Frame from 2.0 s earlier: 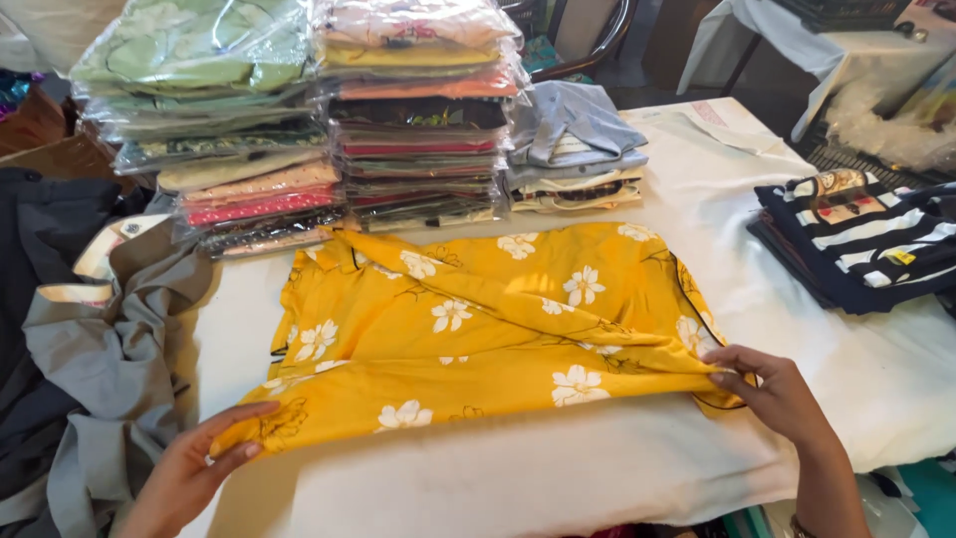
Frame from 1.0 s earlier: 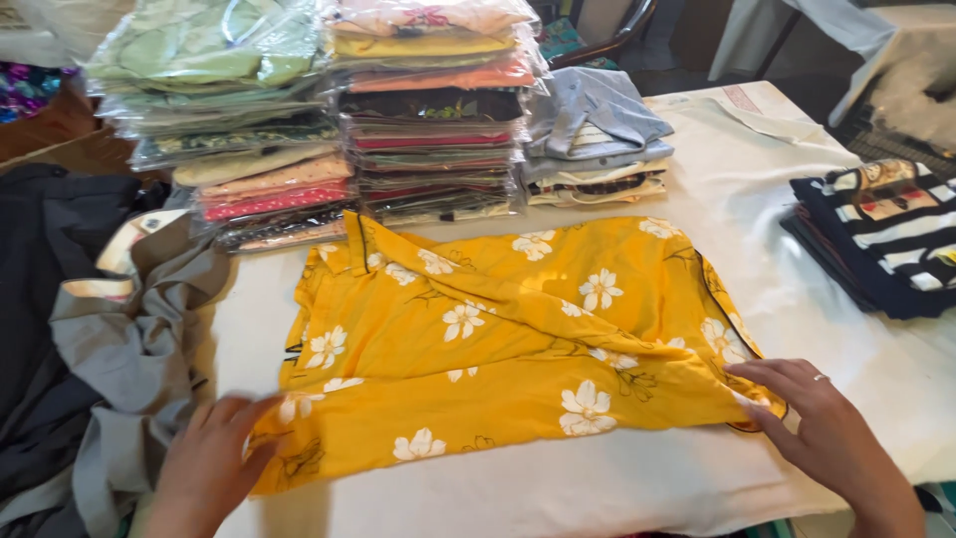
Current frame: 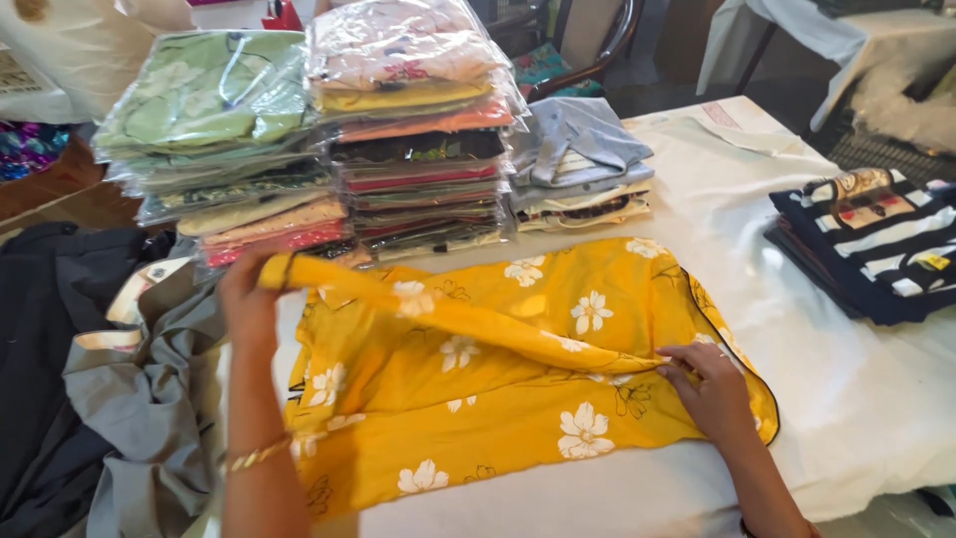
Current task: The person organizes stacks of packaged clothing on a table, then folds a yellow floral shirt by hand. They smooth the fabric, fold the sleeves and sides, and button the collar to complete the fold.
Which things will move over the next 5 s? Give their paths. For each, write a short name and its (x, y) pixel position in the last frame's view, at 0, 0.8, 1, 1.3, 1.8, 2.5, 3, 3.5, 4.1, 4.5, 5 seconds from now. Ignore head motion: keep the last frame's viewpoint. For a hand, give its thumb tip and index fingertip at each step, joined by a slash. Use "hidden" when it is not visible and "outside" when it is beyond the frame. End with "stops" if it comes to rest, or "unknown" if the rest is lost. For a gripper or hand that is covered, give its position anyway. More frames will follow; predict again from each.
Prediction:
yellow floral shirt: (508, 363) (492, 367) (494, 367) (490, 364) (490, 358) (491, 361) (499, 367) (501, 330) (486, 293) (469, 155) (477, 274)
left hand: (282, 272)/(285, 254) (261, 357)/(262, 313) (274, 376)/(275, 332) (252, 384)/(246, 335) (287, 456)/(287, 409) (317, 490)/(278, 434) (318, 499)/(349, 442) (237, 386)/(242, 363) (113, 336)/(83, 284) (179, 127)/(188, 96) (244, 376)/(270, 317)
right hand: (661, 370)/(665, 350) (643, 396)/(641, 380) (637, 413)/(635, 383) (667, 382)/(672, 371) (692, 408)/(687, 402) (731, 426)/(707, 413) (733, 424)/(716, 401) (786, 284)/(758, 269) (875, 195)/(907, 193) outside (721, 287)/(699, 259)

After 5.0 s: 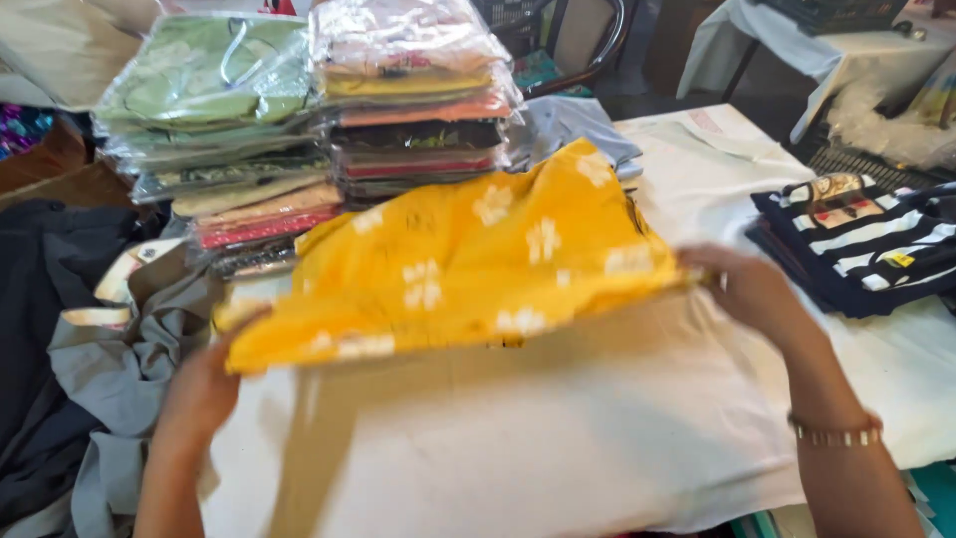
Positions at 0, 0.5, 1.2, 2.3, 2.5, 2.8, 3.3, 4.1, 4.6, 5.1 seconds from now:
yellow floral shirt: (471, 269) (475, 346) (483, 349) (482, 345) (479, 346) (477, 374) (478, 372) (472, 380) (475, 379) (474, 371)
left hand: (235, 369)/(263, 309) (227, 504)/(275, 435) (376, 460)/(371, 391) (344, 290)/(338, 280) (318, 281)/(313, 271) (313, 279)/(308, 271) (309, 279)/(305, 272) (299, 281)/(294, 271) (317, 348)/(309, 305) (264, 317)/(261, 298)
right hand: (701, 286)/(681, 258) (738, 382)/(719, 363) (627, 406)/(613, 355) (623, 190)/(623, 196) (619, 189)/(621, 191) (582, 331)/(563, 329) (576, 244)/(579, 240) (595, 301)/(604, 269) (605, 251)/(603, 236) (627, 232)/(631, 223)

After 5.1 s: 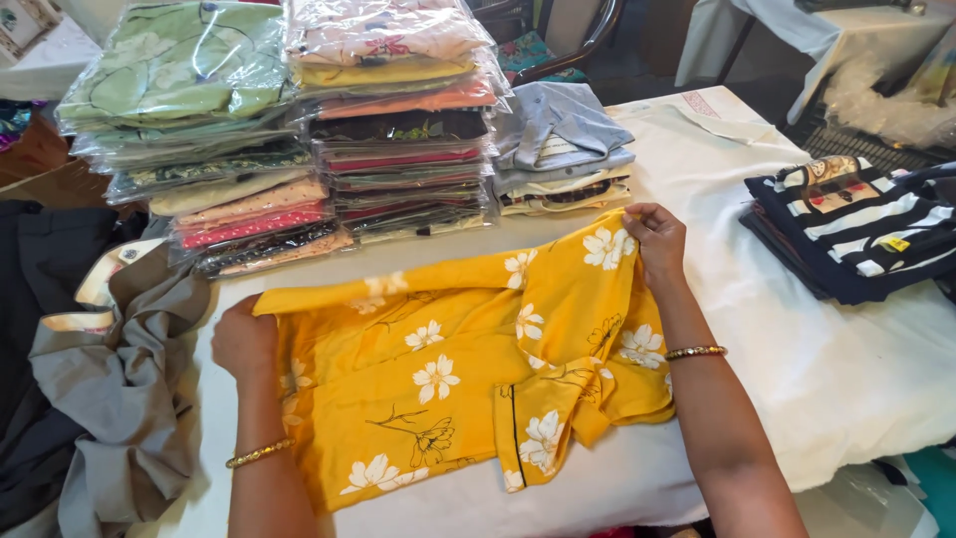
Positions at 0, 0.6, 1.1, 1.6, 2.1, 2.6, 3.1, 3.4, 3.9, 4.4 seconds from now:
yellow floral shirt: (471, 363) (469, 356) (471, 351) (471, 356) (473, 370) (467, 379) (467, 375) (465, 354) (462, 353) (471, 339)
left hand: (257, 313)/(253, 294) (263, 283)/(283, 269) (293, 290)/(300, 271) (288, 312)/(288, 276) (251, 354)/(269, 327) (260, 364)/(270, 328) (306, 330)/(299, 326) (290, 291)/(284, 290) (517, 363)/(511, 317) (512, 393)/(525, 393)
right hand: (623, 219)/(627, 209) (614, 222)/(611, 208) (598, 228)/(603, 205) (611, 213)/(606, 205) (655, 305)/(646, 291) (620, 289)/(613, 265) (617, 273)/(619, 261) (615, 245)/(622, 236) (615, 246)/(613, 236) (614, 254)/(606, 245)

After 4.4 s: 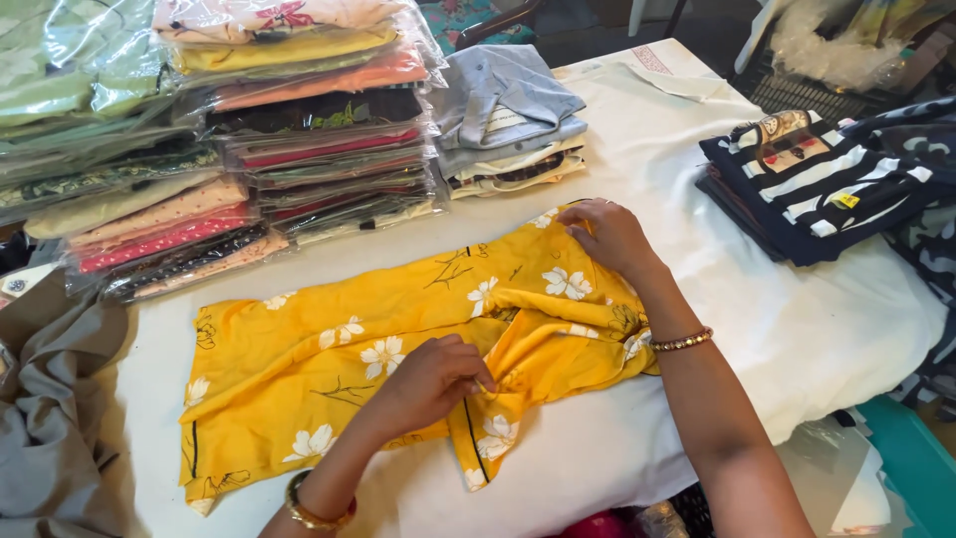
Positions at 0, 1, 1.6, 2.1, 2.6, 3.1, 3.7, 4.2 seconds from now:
left hand: (473, 391)/(487, 390) (430, 321)/(430, 292) (564, 297)/(569, 263) (566, 294)/(572, 263) (574, 348)/(578, 323) (583, 324)/(567, 316) (569, 321)/(576, 310) (310, 261)/(317, 248)
right hand: (571, 230)/(562, 221) (582, 238)/(575, 230) (601, 246)/(597, 224) (655, 341)/(642, 319) (650, 330)/(637, 306) (675, 316)/(658, 306) (629, 326)/(622, 297) (541, 299)/(529, 267)

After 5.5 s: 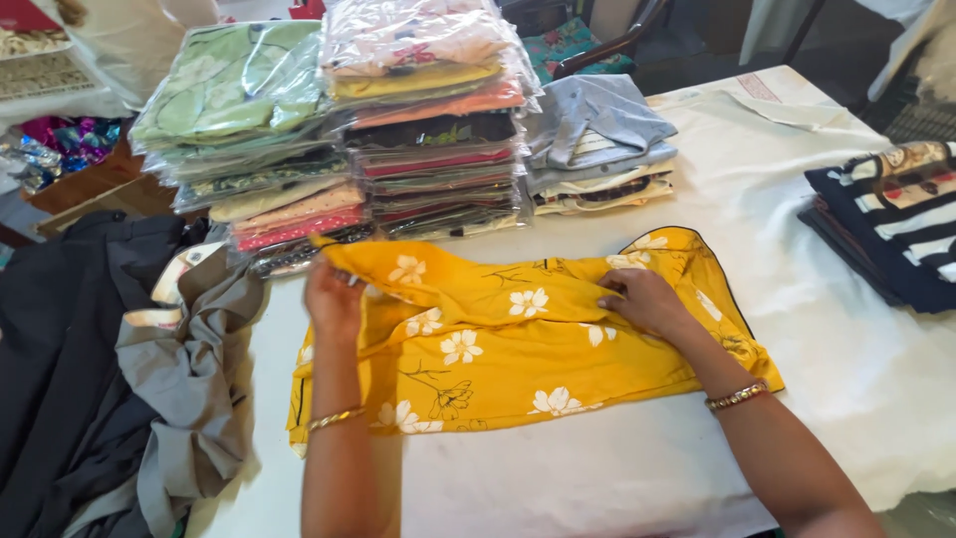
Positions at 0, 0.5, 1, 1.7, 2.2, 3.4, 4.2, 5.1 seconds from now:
left hand: (323, 261)/(327, 256) (318, 304)/(299, 286) (321, 324)/(317, 296) (307, 306)/(297, 271) (296, 273)/(305, 229) (330, 340)/(331, 289) (341, 319)/(337, 287) (346, 334)/(329, 310)
right hand: (598, 303)/(602, 285) (611, 273)/(615, 266) (599, 299)/(592, 295) (612, 282)/(608, 273) (450, 401)/(422, 371) (564, 387)/(534, 354) (616, 291)/(622, 284) (624, 253)/(632, 250)

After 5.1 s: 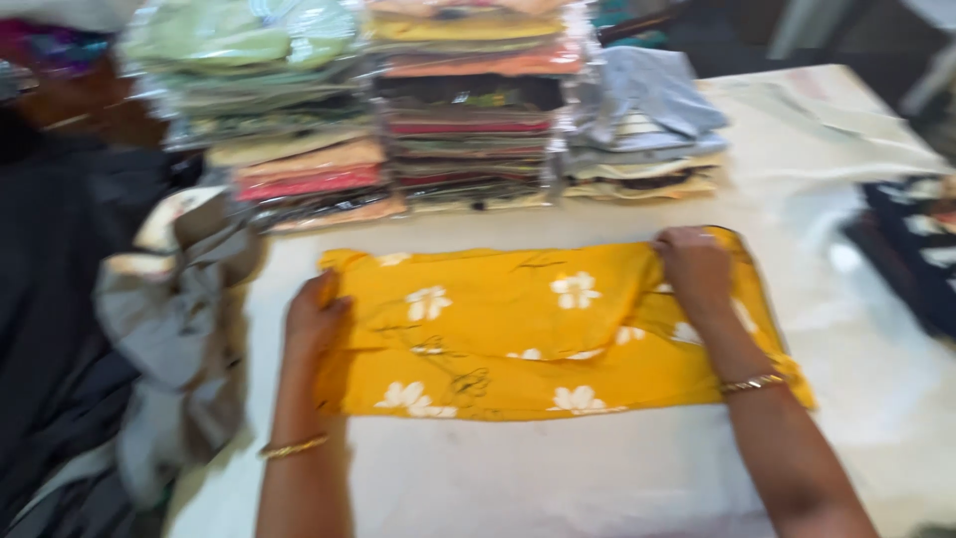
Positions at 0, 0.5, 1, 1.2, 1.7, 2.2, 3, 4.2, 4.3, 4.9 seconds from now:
yellow floral shirt: (538, 329) (534, 323) (534, 330) (535, 329) (536, 340) (536, 340) (536, 340) (507, 348) (507, 351) (533, 361)
left hand: (346, 301)/(329, 273) (409, 298)/(391, 257) (357, 260)/(362, 234) (333, 265)/(325, 258) (459, 308)/(461, 265) (478, 324)/(469, 272) (411, 315)/(396, 275) (345, 325)/(308, 314) (347, 328)/(317, 322) (342, 325)/(305, 284)
right hand: (653, 245)/(662, 243) (599, 291)/(591, 251) (646, 266)/(652, 255) (658, 258)/(668, 254) (598, 306)/(595, 261) (555, 342)/(545, 290) (646, 260)/(649, 242) (589, 320)/(576, 286) stops

